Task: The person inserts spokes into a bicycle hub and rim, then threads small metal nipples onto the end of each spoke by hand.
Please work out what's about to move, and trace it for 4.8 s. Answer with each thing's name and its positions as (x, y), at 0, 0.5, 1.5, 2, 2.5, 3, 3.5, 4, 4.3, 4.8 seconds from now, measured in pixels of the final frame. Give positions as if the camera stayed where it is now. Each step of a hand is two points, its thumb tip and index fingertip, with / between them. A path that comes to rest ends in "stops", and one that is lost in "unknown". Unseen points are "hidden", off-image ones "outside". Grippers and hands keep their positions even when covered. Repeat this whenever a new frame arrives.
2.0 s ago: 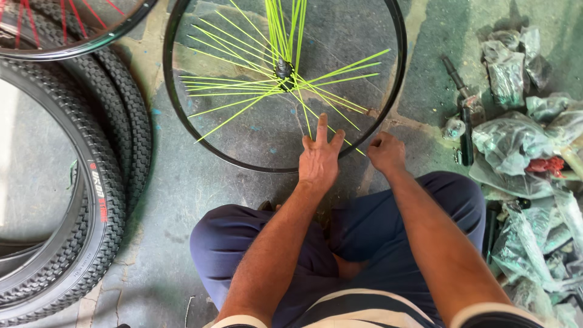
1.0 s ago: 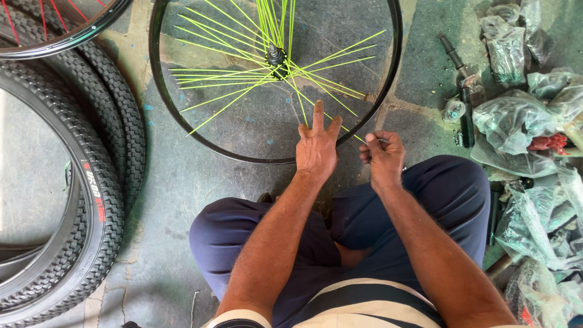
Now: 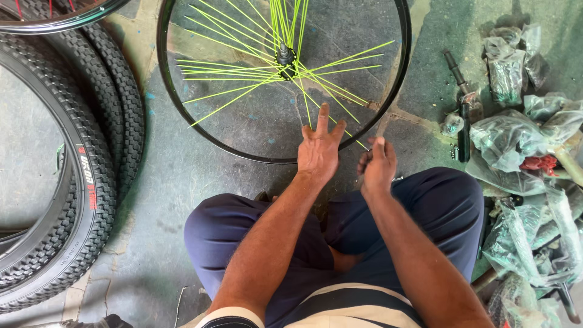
left hand: (324, 150)/(342, 122) (325, 149)/(342, 123) (346, 153)/(338, 138) stops
right hand: (378, 142)/(370, 144) (375, 138)/(372, 139) (396, 172)/(396, 169) (378, 161)/(382, 158) (362, 170)/(360, 163) (353, 169)/(356, 165) (354, 167)/(357, 162) (361, 160)/(350, 167) (354, 159)/(348, 166) (361, 158)/(352, 168)

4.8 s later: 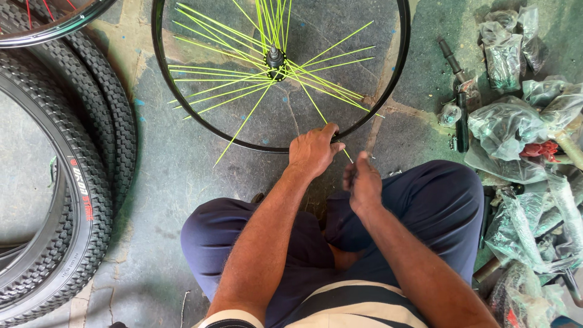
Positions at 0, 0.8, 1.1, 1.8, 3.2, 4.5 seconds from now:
black bicycle wheel with hub and neon green spokes: (275, 60) (276, 59) (277, 59) (275, 61) (267, 75) (263, 77)
left hand: (343, 147)/(333, 132) (343, 145)/(335, 128) (341, 145)/(334, 129) (369, 146)/(356, 131) (240, 75)/(235, 74) (307, 127)/(310, 127)
right hand: (359, 154)/(350, 164) (374, 148)/(374, 151) (367, 155)/(366, 156) (387, 119)/(383, 120) (368, 113)/(365, 115) (369, 116)/(367, 117)

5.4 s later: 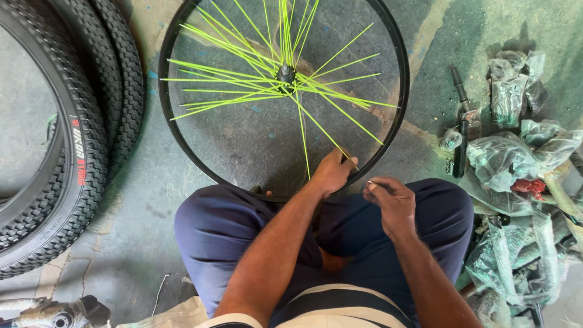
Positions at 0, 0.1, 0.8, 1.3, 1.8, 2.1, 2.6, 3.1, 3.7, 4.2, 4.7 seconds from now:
black bicycle wheel with hub and neon green spokes: (286, 79) (285, 78) (286, 79) (286, 78) (286, 76) (286, 76) (282, 71) (282, 78) (284, 84) (296, 108) (303, 105)
small metal spoke nipple: (370, 183) (363, 183) (359, 182) (357, 183) (358, 180) (359, 178) (358, 172) (354, 174) hidden hidden hidden
left hand: (355, 159)/(349, 162) (354, 159)/(348, 161) (351, 156)/(345, 158) (349, 157)/(345, 157) (350, 155)/(346, 155) (351, 155)/(346, 156) (353, 164)/(353, 167) (351, 162)/(346, 167) (349, 152)/(339, 163) (345, 145)/(337, 154) (340, 151)/(336, 153)
right hand: (374, 185)/(371, 182) (366, 186)/(365, 182) (362, 179)/(364, 175) (359, 182)/(360, 179) (359, 178)/(360, 175) (358, 177)/(360, 174) (355, 174)/(357, 169) (353, 173)/(354, 168) (396, 240)/(408, 225) (446, 303)/(456, 296) (417, 295)/(419, 288)

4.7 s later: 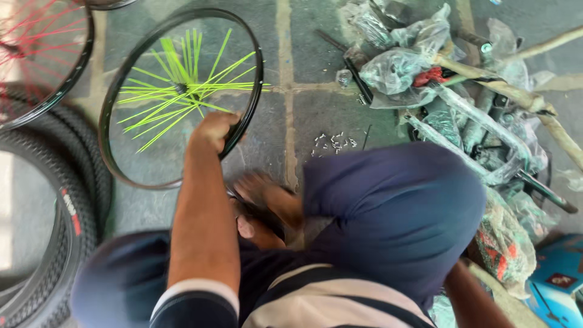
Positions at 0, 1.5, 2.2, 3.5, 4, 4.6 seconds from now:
black bicycle wheel with hub and neon green spokes: (183, 91) (184, 91) (176, 102) (173, 101) (163, 101) (170, 93)
left hand: (240, 112)/(243, 117) (254, 137)/(256, 146) (244, 135)/(249, 141) (261, 115)/(263, 128) (212, 147)/(195, 151) (243, 131)/(243, 133)
right hand: (412, 212)/(412, 205) (308, 165)/(303, 147) (320, 154)/(315, 149) (314, 40)/(314, 48) (252, 107)/(258, 116) (259, 92)/(267, 104)

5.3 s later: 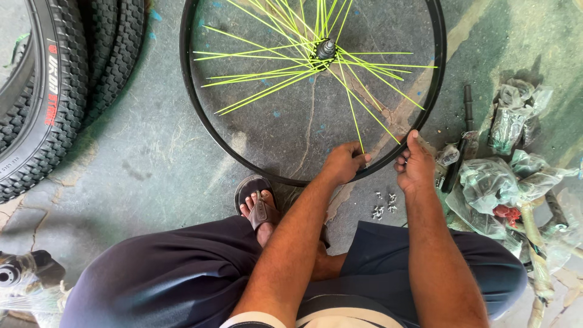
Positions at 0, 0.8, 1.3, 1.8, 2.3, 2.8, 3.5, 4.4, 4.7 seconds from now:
black bicycle wheel with hub and neon green spokes: (322, 53) (320, 56) (315, 59) (324, 65) (326, 65) (327, 63) (322, 60) (323, 58) (315, 53)
left hand: (369, 158)/(361, 162) (373, 159)/(366, 160) (370, 153)/(367, 157) (372, 153)/(368, 159) (373, 153)/(369, 159) (374, 152)/(369, 159) (372, 152)/(368, 158) (374, 150)/(369, 155) (374, 138)/(362, 142)
right hand: (413, 132)/(401, 141) (417, 129)/(403, 139) (384, 176)/(386, 172) (378, 177)/(379, 172) (377, 171)/(381, 169) (377, 166)/(373, 168) (386, 162)/(373, 177) (380, 167)/(373, 165) (381, 162)/(372, 160)

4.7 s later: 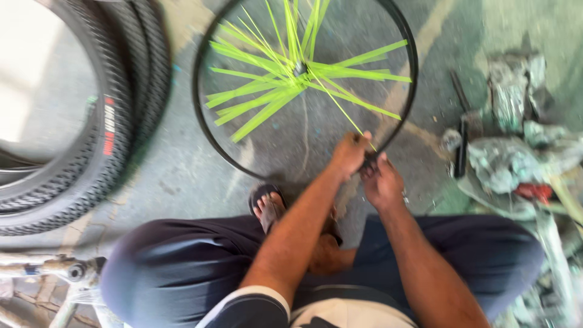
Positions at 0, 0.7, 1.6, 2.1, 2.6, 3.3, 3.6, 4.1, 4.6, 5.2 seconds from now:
black bicycle wheel with hub and neon green spokes: (302, 73) (300, 81) (304, 83) (303, 90) (305, 87) (309, 90) (311, 91) (312, 92) (313, 91) (317, 88)
small metal spoke nipple: hidden hidden hidden hidden hidden hidden (415, 168) (404, 162) (407, 157) (407, 151)
left hand: (369, 134)/(362, 141) (286, 101)/(282, 90) (288, 84)/(287, 83) (240, 99)/(237, 105) (343, 152)/(341, 160) (379, 152)/(379, 158) (380, 154)/(378, 156) (384, 148)/(382, 152) (383, 143)/(383, 146) (384, 140)/(385, 143)
right hand: (382, 156)/(374, 155) (386, 155)/(373, 159) (381, 150)/(375, 159) (380, 149)/(375, 158) (380, 149)/(376, 158) (412, 160)/(414, 157) (417, 155)/(419, 155) (406, 156)/(404, 157) (409, 152)/(410, 153) (410, 146)/(409, 147)

